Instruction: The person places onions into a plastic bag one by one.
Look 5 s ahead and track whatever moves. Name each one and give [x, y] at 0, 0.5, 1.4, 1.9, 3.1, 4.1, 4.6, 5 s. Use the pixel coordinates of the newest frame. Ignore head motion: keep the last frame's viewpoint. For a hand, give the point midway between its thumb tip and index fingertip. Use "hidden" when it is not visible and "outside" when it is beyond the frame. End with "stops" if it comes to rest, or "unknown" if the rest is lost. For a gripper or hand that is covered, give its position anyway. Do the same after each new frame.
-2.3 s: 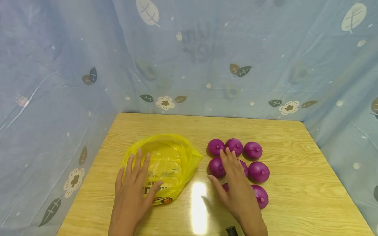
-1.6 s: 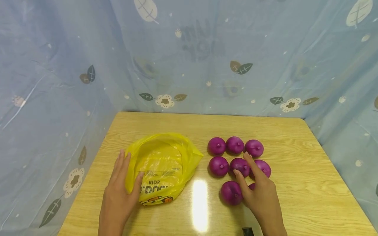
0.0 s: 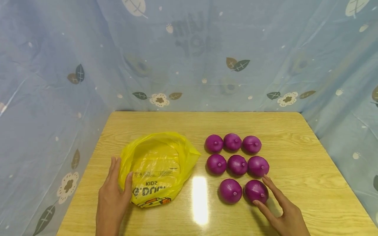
purple onion: [256, 192] [256, 192] [257, 193] [257, 190] [243, 168] [226, 153] [220, 146] [207, 140]
right hand: [262, 192] [257, 195] [257, 195] [260, 192] [247, 170] [230, 155] [223, 148] [209, 142]

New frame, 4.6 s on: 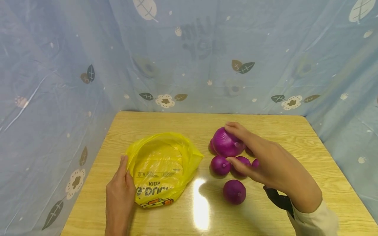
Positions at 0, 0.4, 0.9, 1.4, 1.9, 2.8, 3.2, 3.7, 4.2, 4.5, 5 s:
purple onion: [228, 142] [214, 137] [196, 137] [176, 143] [165, 154] [157, 157] [155, 157] [153, 155] stops
right hand: [229, 146] [215, 140] [194, 139] [173, 146] [161, 156] [154, 158] [152, 158] [150, 158] [149, 156] [149, 156] [156, 152]

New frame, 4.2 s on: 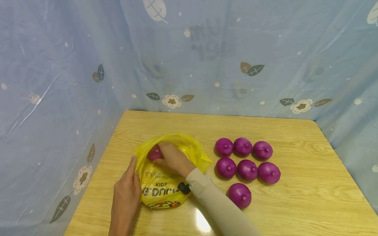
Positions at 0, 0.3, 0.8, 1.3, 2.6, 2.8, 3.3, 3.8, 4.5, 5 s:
right hand: [154, 156] [154, 155] [161, 152] [192, 136] [275, 157] [281, 161] [287, 167] [274, 172] [269, 173] [269, 172]

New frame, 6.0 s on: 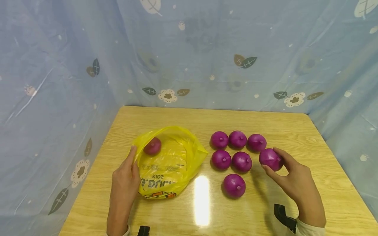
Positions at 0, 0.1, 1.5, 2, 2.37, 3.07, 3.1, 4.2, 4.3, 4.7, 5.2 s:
purple onion: [270, 160] [270, 159] [226, 132] [200, 135] [185, 140] [174, 146] [174, 146] [171, 145] stops
right hand: [271, 158] [268, 157] [223, 135] [197, 138] [182, 142] [171, 147] [171, 147] [169, 145] stops

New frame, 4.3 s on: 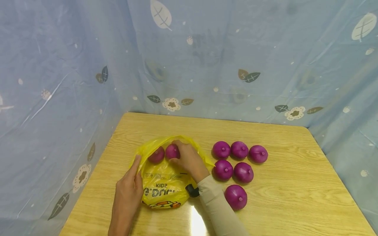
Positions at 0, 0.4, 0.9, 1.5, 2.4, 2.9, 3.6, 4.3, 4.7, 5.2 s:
right hand: [171, 152] [170, 152] [170, 152] [188, 143] [247, 144] [266, 151] [282, 149] [267, 151] [261, 152] [260, 152]

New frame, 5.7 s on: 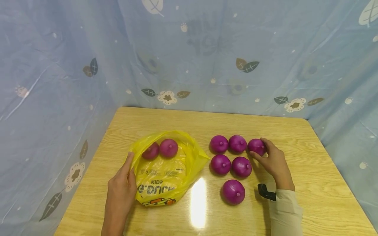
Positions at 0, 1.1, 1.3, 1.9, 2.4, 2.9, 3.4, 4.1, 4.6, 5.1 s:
purple onion: [256, 148] [262, 136] [255, 133] [229, 132] [198, 137] [186, 144] [185, 146] stops
right hand: [258, 146] [263, 134] [255, 132] [228, 131] [197, 137] [185, 144] [183, 146] stops

